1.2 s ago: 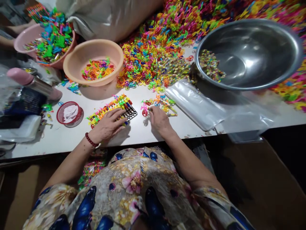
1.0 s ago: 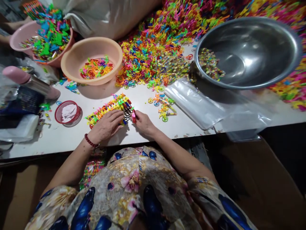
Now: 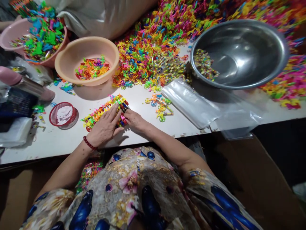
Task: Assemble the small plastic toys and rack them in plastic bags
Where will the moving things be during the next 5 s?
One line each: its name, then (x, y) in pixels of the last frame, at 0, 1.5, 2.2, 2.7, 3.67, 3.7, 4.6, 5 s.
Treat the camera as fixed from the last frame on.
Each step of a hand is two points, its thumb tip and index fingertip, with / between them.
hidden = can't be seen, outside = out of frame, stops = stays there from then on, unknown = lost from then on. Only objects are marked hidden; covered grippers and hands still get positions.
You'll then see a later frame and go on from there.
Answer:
yellow toy bicycle with green wheel: (161, 113) (128, 117) hidden hidden hidden hidden hidden hidden
orange and green toy bicycle: (163, 103) (163, 103) (161, 105) (160, 106) (129, 119) (130, 119) hidden hidden
orange toy bicycle with blue wheel: (151, 102) (151, 102) (151, 102) (151, 102) (151, 102) (151, 102) (153, 100) (143, 109)
left hand: (124, 128)/(124, 110) (123, 123)/(128, 108) (126, 129)/(129, 112) (127, 130)/(130, 117) (129, 129)/(132, 110) (129, 128)/(132, 111) (132, 121)/(136, 111) (133, 119)/(135, 108)
right hand: (123, 119)/(121, 120) (127, 117)/(124, 118) (156, 108)/(155, 104) (161, 109)/(159, 107) (130, 117)/(128, 119) (130, 117)/(127, 119) (154, 105)/(154, 101) (141, 113)/(139, 109)

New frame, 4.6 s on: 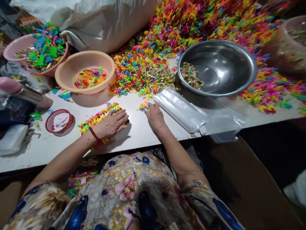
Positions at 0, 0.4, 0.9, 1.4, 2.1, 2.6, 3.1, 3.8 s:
black rack of colorful toys: (102, 123) (102, 123) (101, 122) (101, 122) (102, 122) (113, 120) (111, 118) (106, 119)
orange toy bicycle with blue wheel: (145, 106) (135, 114) (126, 121) (126, 121) (127, 122) hidden hidden hidden
left hand: (126, 126)/(129, 117) (126, 124)/(129, 114) (126, 126)/(128, 111) (127, 126)/(128, 115) (125, 124)/(129, 113) (120, 127)/(129, 113) (118, 130)/(127, 118) (116, 133)/(116, 114)
right hand: (146, 110)/(147, 107) (134, 118)/(133, 115) (124, 123)/(124, 122) (125, 121)/(123, 122) (129, 126)/(127, 125) (130, 127)/(127, 126) (130, 130)/(127, 130) (132, 129)/(127, 128)

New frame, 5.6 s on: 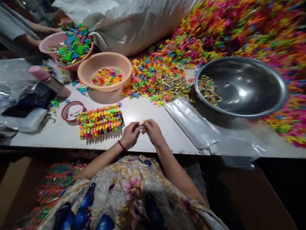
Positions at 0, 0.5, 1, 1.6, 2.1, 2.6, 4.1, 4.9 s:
green and yellow toy bicycle: hidden hidden hidden hidden (141, 109) (141, 109) (137, 113) (131, 131)
left hand: (139, 128)/(140, 123) (139, 126)/(141, 124) (139, 126)/(141, 124) (140, 126)/(141, 126) (140, 126)/(141, 126) (139, 126)/(141, 126) (138, 125)/(141, 123) (131, 123)/(132, 127)
right hand: (143, 122)/(144, 124) (140, 124)/(140, 126) (142, 116)/(144, 119) (150, 99)/(151, 94) (147, 104)/(145, 100) (146, 105)/(143, 103) (142, 111)/(138, 106) (140, 131)/(142, 127)

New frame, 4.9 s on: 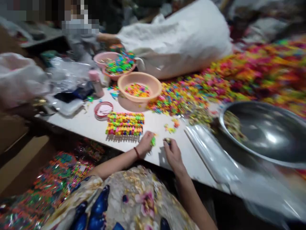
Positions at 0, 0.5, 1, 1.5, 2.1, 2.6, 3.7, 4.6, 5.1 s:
black rack of colorful toys: (125, 125) (125, 125) (125, 125) (125, 125) (125, 125) (127, 124) (128, 123) (133, 124) (157, 129)
green and yellow toy bicycle: (153, 141) (156, 145) (160, 147) (159, 148) (160, 150) (151, 133) hidden hidden hidden
left hand: (156, 134)/(154, 138) (158, 137)/(156, 136) (160, 140)/(159, 139) (159, 140)/(158, 142) (159, 142)/(159, 142) (144, 129)/(149, 127) (147, 135)/(149, 125) (108, 121)/(113, 116) (129, 142)/(130, 141)
right hand: (164, 143)/(164, 141) (161, 147)/(158, 147) (162, 149)/(160, 151) (161, 151)/(158, 149) (161, 154)/(159, 152) (148, 133)/(147, 132) unknown

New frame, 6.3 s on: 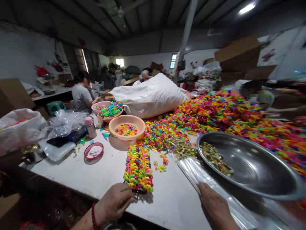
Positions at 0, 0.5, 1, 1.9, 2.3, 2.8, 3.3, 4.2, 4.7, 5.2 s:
clear plastic bag: hidden hidden hidden (202, 180) (197, 188) (175, 217) (177, 177) (152, 139) (148, 141) (145, 133)
right hand: (199, 189)/(196, 191) (212, 188)/(205, 185) (199, 184)/(199, 187) (225, 166)/(217, 171) (212, 181)/(205, 184) (175, 204)/(181, 208) (175, 199)/(178, 199) (161, 154)/(163, 161) (159, 147)/(161, 149) (154, 144)/(153, 139)

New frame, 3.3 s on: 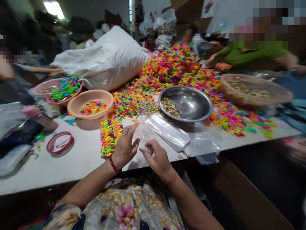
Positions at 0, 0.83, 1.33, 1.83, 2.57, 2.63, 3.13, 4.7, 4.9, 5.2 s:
black rack of colorful toys: (111, 136) (111, 136) (111, 136) (111, 136) (111, 136) (111, 136) (111, 136) (114, 155) stops
clear plastic bag: (142, 133) (117, 108) (115, 111) (110, 104) (111, 109) (111, 110) (110, 117) (113, 129) (113, 133) (112, 133)
left hand: (137, 139)/(136, 126) (115, 121)/(119, 126) (103, 114)/(104, 117) (96, 113)/(97, 111) (97, 115)/(98, 118) (98, 117)/(99, 120) (99, 125)/(103, 129) (102, 142)/(103, 149) (102, 148)/(100, 154) (97, 143)/(99, 144)
right hand: (143, 149)/(145, 148) (128, 119)/(131, 125) (127, 113)/(129, 114) (122, 112)/(120, 107) (122, 113)/(124, 114) (122, 115)/(123, 116) (119, 123)/(119, 122) (120, 146)/(121, 146) unknown

